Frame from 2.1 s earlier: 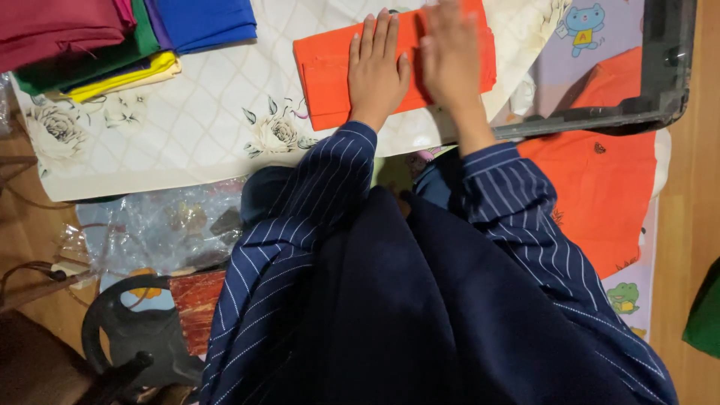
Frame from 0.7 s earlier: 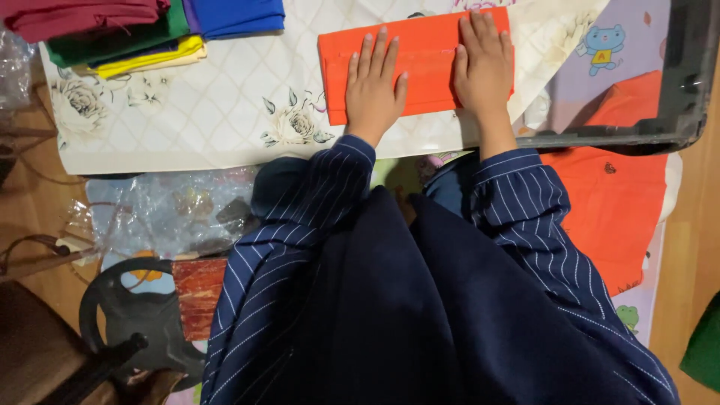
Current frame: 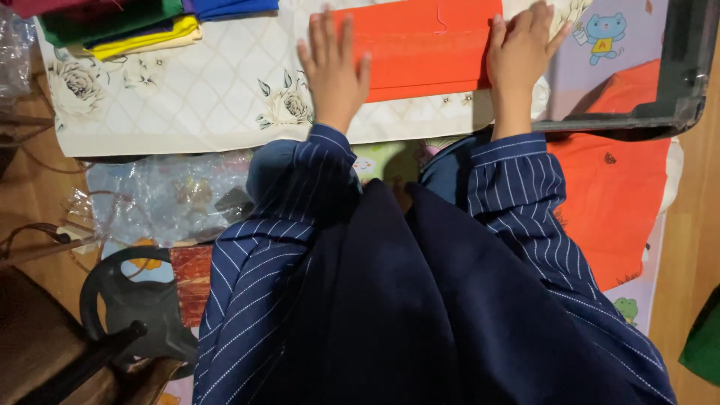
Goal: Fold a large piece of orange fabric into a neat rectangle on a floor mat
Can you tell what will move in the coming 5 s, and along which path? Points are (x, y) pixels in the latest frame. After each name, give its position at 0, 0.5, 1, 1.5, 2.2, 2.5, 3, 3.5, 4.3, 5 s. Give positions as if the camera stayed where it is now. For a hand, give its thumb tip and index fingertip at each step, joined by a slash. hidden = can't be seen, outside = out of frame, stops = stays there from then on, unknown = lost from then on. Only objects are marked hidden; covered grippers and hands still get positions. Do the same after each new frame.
folded plain orange fabric: (408, 49) (399, 52) (407, 45) (422, 70) (431, 60) stops
left hand: (366, 60)/(350, 19) (411, 101)/(414, 63) (400, 48)/(407, 29) (387, 22)/(349, 51) (437, 58)/(435, 25) (434, 65)/(426, 24) (397, 58)/(389, 28) (425, 67)/(420, 30) (425, 71)/(422, 42) (377, 66)/(368, 32)
right hand: (499, 16)/(516, 19) (489, 39)/(493, 43) (508, 54)/(505, 6) (519, 22)/(516, 42) (439, 46)/(444, 13) (461, 43)/(470, 9) (516, 34)/(529, 17) (470, 46)/(480, 16) (432, 62)/(438, 34) (509, 42)/(526, 20)

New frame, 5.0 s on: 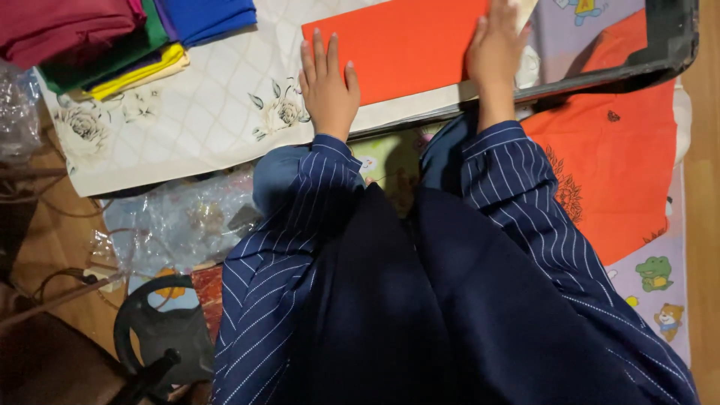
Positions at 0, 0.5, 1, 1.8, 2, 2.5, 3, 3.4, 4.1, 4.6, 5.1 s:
folded plain orange fabric: (403, 48) (403, 48) (403, 48) (403, 67) (406, 64) (424, 2) (377, 37) (366, 49) (381, 37) (346, 36) (294, 8)
left hand: (350, 69)/(334, 36) (393, 49)/(386, 15) (359, 63)/(349, 36) (422, 114)/(424, 71) (417, 113)/(425, 67) (385, 34)/(379, 2) (346, 13)/(350, 1) (366, 63)/(348, 25) (379, 41)/(360, 2) (313, 59)/(327, 51) (258, 45)/(265, 31)
right hand: (480, 22)/outside (397, 42)/(398, 8) (440, 20)/outside (490, 37)/(493, 47) (494, 27)/(490, 43) outside (424, 23)/outside (383, 50)/(372, 42) (400, 42)/(398, 5) (338, 41)/(322, 17) (322, 26)/outside

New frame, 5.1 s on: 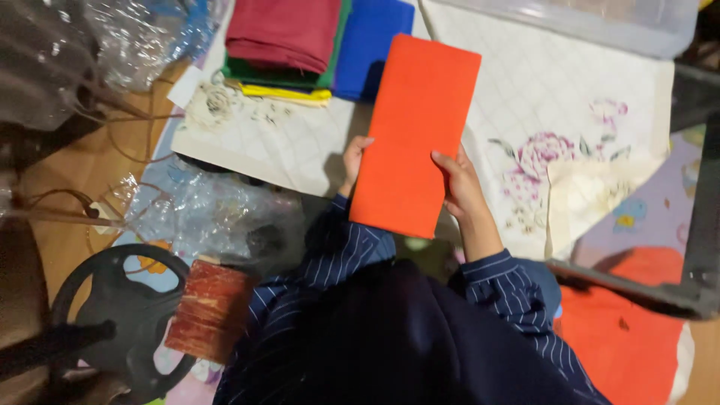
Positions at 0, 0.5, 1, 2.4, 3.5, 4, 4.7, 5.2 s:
folded plain orange fabric: (415, 135) (371, 108) (340, 70) (323, 17) stops
left hand: (364, 140)/(373, 135) (323, 117)/(336, 111) (290, 110)/(309, 100) (305, 98)/(297, 90) (330, 116)/(310, 67) (325, 118)/(297, 82) (323, 120)/(304, 77) (330, 113)/(315, 79)
right hand: (437, 155)/(442, 134) (394, 113)/(405, 87) (366, 71)/(376, 50) (354, 24)/outside (312, 58)/(315, 17) (305, 74)/(313, 40) (315, 75)/(321, 47) (333, 90)/(339, 58)

